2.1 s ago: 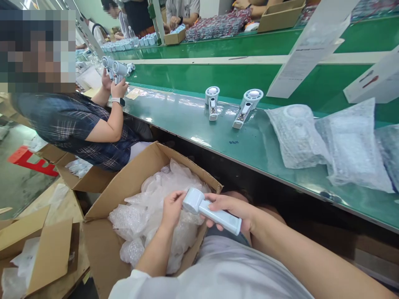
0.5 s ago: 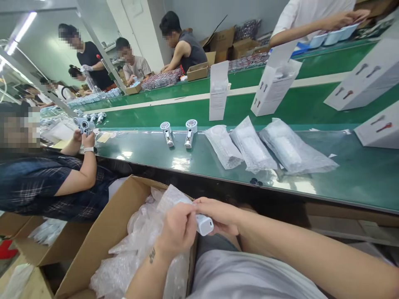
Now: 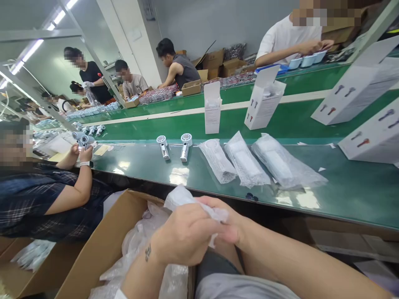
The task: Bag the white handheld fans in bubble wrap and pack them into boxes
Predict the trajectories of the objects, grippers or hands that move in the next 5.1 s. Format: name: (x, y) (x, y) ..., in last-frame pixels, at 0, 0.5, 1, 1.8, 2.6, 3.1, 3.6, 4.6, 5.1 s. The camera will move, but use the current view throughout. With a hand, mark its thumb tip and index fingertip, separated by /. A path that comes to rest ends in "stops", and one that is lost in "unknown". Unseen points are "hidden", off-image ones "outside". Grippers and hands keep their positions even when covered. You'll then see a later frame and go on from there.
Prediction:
white handheld fan: (196, 209) (197, 160) (201, 160) stops
white handheld fan: (186, 146) (182, 146) (168, 205) (188, 258) (195, 264) (200, 250) (197, 246) (187, 200) (182, 160)
bubble wrap bag: (190, 205) (197, 160) (201, 160) stops
bubble wrap bag: hidden hidden hidden (164, 236) (160, 237) (171, 225) (172, 220) (186, 195) (182, 160)
left hand: (206, 226)/(213, 229) (183, 155)/(181, 157) (166, 226)/(165, 216) (168, 246)/(171, 242) (167, 266)/(174, 261) (179, 257)/(182, 247) (171, 246)/(176, 244) (194, 219)/(198, 226) (169, 153)/(167, 155)
right hand: (195, 199)/(191, 209) (198, 165)/(202, 152) (164, 201)/(168, 201) (180, 253)/(177, 239) (182, 257)/(184, 246) (191, 236)/(186, 242) (190, 233)/(186, 237) (185, 192)/(180, 207) (184, 159)/(188, 151)

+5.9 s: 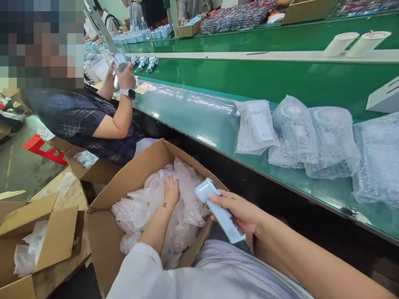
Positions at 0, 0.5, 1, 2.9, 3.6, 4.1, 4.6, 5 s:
white handheld fan: (219, 210) (206, 216) (219, 225) outside hidden hidden hidden hidden
bubble wrap bag: (181, 179) (183, 187) (192, 194) outside hidden hidden hidden hidden
left hand: (179, 187)/(180, 183) (182, 195)/(185, 198) (191, 215)/(195, 212) outside unknown
right hand: (208, 197)/(207, 199) (196, 206)/(193, 199) (208, 210)/(208, 200) unknown

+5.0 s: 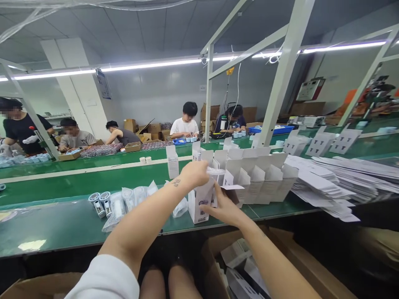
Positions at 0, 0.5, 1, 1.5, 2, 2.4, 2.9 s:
bubble-wrapped fan: (180, 206) (180, 206) (180, 206) (180, 206) (180, 206) (174, 195) (179, 162)
white product box: (201, 202) (193, 195) (189, 196) (153, 154) (151, 154) (154, 158) hidden
white product box: (229, 188) (221, 190) (220, 190) (201, 192) (199, 186) (198, 183) (191, 191)
left hand: (204, 175)/(205, 171) (197, 183)/(200, 176) (189, 202)/(191, 199) (153, 155)/(154, 155) (161, 165)/(163, 162) (179, 208)/(188, 208) (166, 154)/(166, 154)
right hand: (202, 202)/(210, 179) (195, 196)/(207, 186) (198, 201)/(207, 187) (202, 192)/(196, 180) (204, 184)/(190, 171) (209, 188)/(205, 162) (194, 190)/(187, 171)

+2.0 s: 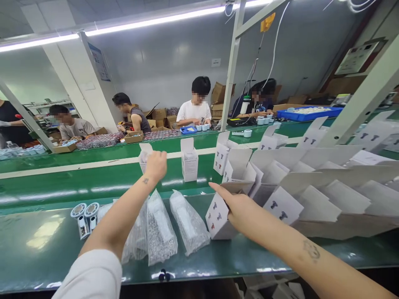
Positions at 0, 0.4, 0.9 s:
bubble-wrapped fan: (188, 222) (183, 215) (202, 189)
white product box: (147, 159) (151, 168) hidden
white product box: (226, 213) (231, 217) (216, 232)
left hand: (165, 168)/(167, 164) (191, 238)/(205, 238) (171, 174)/(171, 170)
right hand: (236, 210)/(210, 184) (253, 230)/(243, 177) (220, 227)/(206, 187)

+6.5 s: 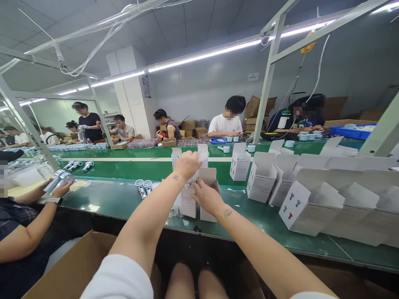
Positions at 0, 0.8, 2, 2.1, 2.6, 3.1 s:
bubble-wrapped fan: hidden hidden (184, 205) (189, 196) (197, 201) (200, 168)
white product box: (189, 200) (186, 181) (166, 151) stops
left hand: (199, 161)/(195, 160) (184, 188)/(184, 188) (180, 201)/(187, 203) (180, 195)/(187, 193) (190, 200)/(199, 192) (201, 167)/(199, 160)
right hand: (193, 196)/(193, 187) (219, 197)/(204, 183) (213, 199)/(212, 179) (213, 199)/(212, 179) (217, 199)/(217, 177) (203, 198)/(204, 176)

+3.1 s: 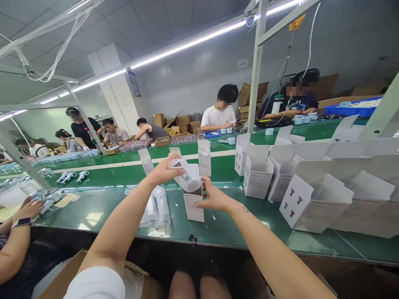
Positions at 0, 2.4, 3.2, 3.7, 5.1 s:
white handheld fan: (161, 208) hidden (163, 173) (175, 183) hidden
white handheld fan: (148, 213) (148, 213) (148, 213) (148, 213) (181, 170)
bubble wrap bag: (161, 208) hidden (163, 173) (175, 183) hidden
bubble wrap bag: (148, 213) (148, 213) (148, 213) (148, 213) (181, 170)
white product box: (194, 202) (126, 161) (126, 161) (126, 161) hidden
white product box: hidden (164, 179) (172, 195) (172, 198) (136, 161)
right hand: (195, 205)/(195, 179) (180, 194)/(177, 187) (177, 201)/(179, 183) (176, 202)/(177, 183) (227, 200)/(234, 195)

